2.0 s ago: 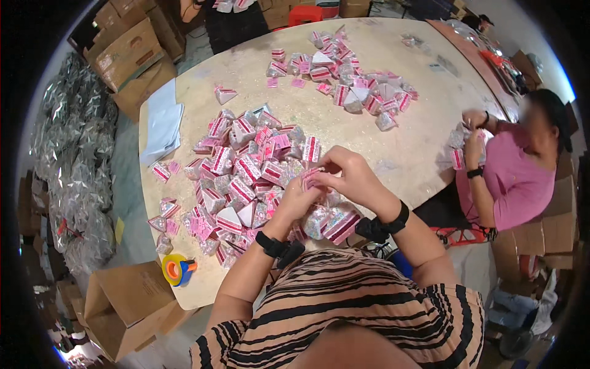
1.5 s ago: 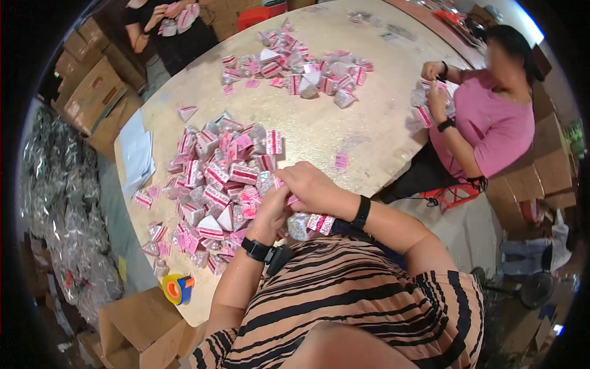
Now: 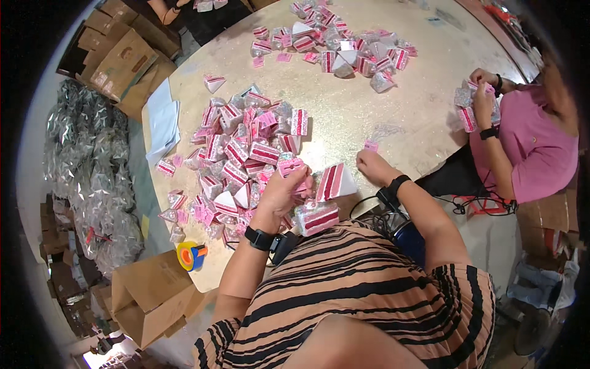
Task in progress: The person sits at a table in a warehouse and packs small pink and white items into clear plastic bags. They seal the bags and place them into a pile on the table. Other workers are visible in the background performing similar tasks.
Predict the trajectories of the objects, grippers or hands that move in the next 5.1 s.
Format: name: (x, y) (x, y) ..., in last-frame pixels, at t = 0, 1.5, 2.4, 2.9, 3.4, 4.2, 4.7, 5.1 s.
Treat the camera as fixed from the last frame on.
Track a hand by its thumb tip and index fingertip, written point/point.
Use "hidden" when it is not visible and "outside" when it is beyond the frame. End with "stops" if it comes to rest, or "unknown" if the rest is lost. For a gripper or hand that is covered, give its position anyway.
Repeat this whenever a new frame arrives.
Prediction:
bunch of pink cake-slice ornaments with tags: (313, 196) (318, 192) (327, 189) (323, 198) (325, 208) (325, 207) (325, 200) (329, 199)
thin clear plastic loop fastener: (362, 154) (348, 137) (339, 141) (337, 164) (325, 173) hidden hidden hidden
left hand: (304, 167)/(308, 173) (321, 172)/(325, 163) (333, 165)/(331, 169) (329, 173)/(328, 176) (332, 176)/(337, 178) (335, 181)/(337, 184) (340, 174)/(350, 156) (347, 176)/(351, 176)
right hand: (360, 165)/(361, 164) (352, 136)/(353, 130) (341, 143)/(340, 135) (340, 166)/(340, 165) (334, 176)/(335, 172) (339, 186)/(338, 179) (346, 184)/(339, 175) (350, 169)/(346, 161)

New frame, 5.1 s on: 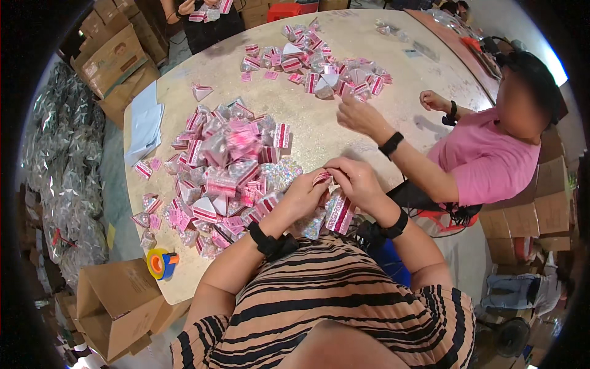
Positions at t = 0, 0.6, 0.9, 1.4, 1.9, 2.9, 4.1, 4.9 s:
bunch of pink cake-slice ornaments with tags: (312, 201) (325, 205) (323, 192) (315, 188) (318, 186) (324, 189) (319, 188) (316, 193)
left hand: (328, 181)/(331, 182) (327, 174)/(338, 176) (325, 175)/(330, 173) (311, 162)/(316, 164) (313, 164)/(313, 168) (326, 169)/(329, 173) (311, 160)/(315, 164) (321, 166)/(325, 167)
right hand: (332, 172)/(329, 165) (343, 166)/(343, 163) (344, 181)/(345, 180) (324, 176)/(326, 175) (342, 166)/(341, 165) (333, 167)/(333, 167) (352, 170)/(353, 173) (332, 168)/(322, 162)

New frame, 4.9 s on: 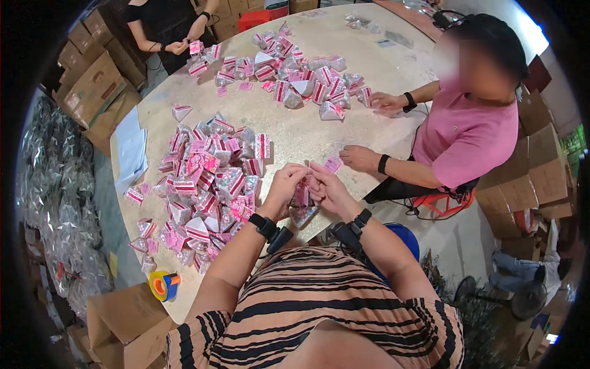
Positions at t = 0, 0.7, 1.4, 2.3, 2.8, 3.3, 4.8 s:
bunch of pink cake-slice ornaments with tags: (302, 198) (302, 203) (304, 206) (302, 202) (283, 179) (190, 189) hidden
thin clear plastic loop fastener: (307, 166) (306, 182) (312, 184) (315, 147) hidden hidden hidden
left hand: (304, 171)/(308, 171) (311, 186)/(314, 192) (310, 188)/(311, 193) (301, 156)/(311, 158) (194, 122)/(197, 116) (154, 153)/(158, 151) (267, 160)/(265, 154)
right hand: (315, 172)/(304, 166) (312, 183)/(310, 179) (316, 185)/(315, 181) (329, 134)/(331, 130) (302, 151)/(303, 145) (300, 215)/(297, 208) (298, 185)/(280, 166)

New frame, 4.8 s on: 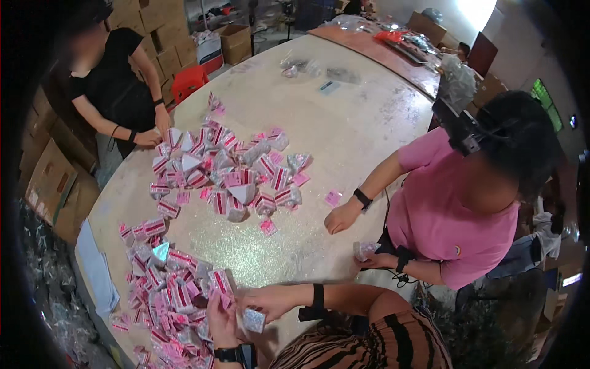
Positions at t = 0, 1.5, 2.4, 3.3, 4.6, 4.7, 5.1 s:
bunch of pink cake-slice ornaments with tags: (235, 300) (236, 294) (242, 298) (253, 325) (313, 363) (315, 366) outside
pink and white cake-slice ornament: hidden (251, 241) (242, 217) (267, 229) stops
left hand: (229, 303)/(225, 292) (224, 278)/(239, 274) (233, 291)/(231, 289) (241, 313)/(244, 312) (315, 365)/(320, 358) outside/(325, 362) outside/(339, 366)
right hand: (268, 325)/(244, 310) (250, 256)/(240, 228) (244, 221)/(243, 204) (259, 329)/(252, 326) (343, 356)/(343, 354) (347, 360)/(347, 358) (356, 362)/(353, 356)

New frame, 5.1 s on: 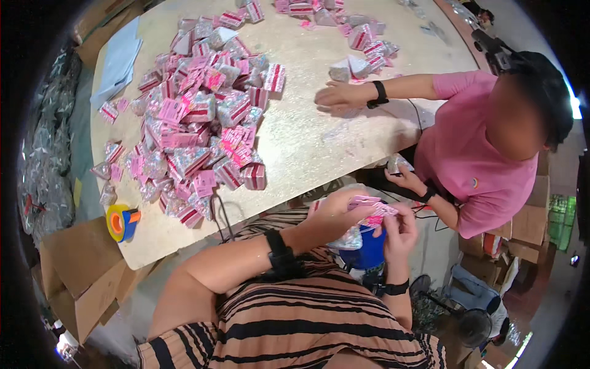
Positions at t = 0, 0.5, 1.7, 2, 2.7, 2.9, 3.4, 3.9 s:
bunch of pink cake-slice ornaments with tags: (350, 220) (343, 209) (305, 180) (303, 162) (320, 140) (319, 132) (306, 102) (323, 103)
pink and white cake-slice ornament: (375, 90) (375, 90) (375, 90) (375, 90) (342, 88) (331, 98) hidden hidden
pink and white cake-slice ornament: (359, 66) (359, 66) (359, 66) (359, 66) (359, 66) (359, 66) (357, 68) (346, 96)
left hand: (371, 209)/(371, 207) (356, 180)/(363, 185) (305, 147)/(314, 148) (298, 129)/(306, 126) (304, 96)/(321, 107) (309, 95)/(318, 100) (299, 85)/(304, 89) (313, 80)/(322, 86)
right hand: (385, 216)/(387, 205) (369, 228)/(368, 224) (411, 41)/(429, 36) (318, 136)/(316, 129) (340, 99)/(341, 78) (336, 121)/(332, 106) (353, 70)/(366, 66) (348, 108)/(344, 79)

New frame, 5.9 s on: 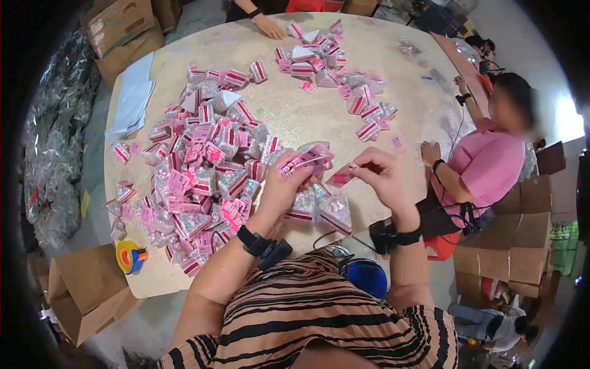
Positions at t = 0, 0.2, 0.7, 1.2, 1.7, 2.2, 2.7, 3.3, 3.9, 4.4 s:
bunch of pink cake-slice ornaments with tags: (304, 186) (306, 195) (303, 215) (302, 235) (306, 238) (291, 250) (295, 250) (301, 239) (302, 227) (306, 226)
pink and white cake-slice ornament: (336, 212) (336, 219) (325, 241) (323, 268) (334, 251) hidden hidden hidden hidden hidden
left hand: (310, 168)/(309, 163) (308, 180)/(311, 169) (296, 181)/(303, 184) (296, 183)/(312, 191) (308, 183)/(325, 205) (288, 183)/(311, 204) (305, 212)/(315, 218) (310, 218)/(316, 214) (311, 221)/(319, 211) (310, 220)/(319, 210)
right hand: (356, 170)/(356, 166) (336, 179)/(338, 172) (337, 196)/(342, 193) (343, 220)/(342, 215) (320, 213)/(318, 204) (295, 240)/(295, 209) (299, 237)/(304, 204) (312, 231)/(323, 200) (322, 227)/(325, 220) (324, 227)/(328, 221)

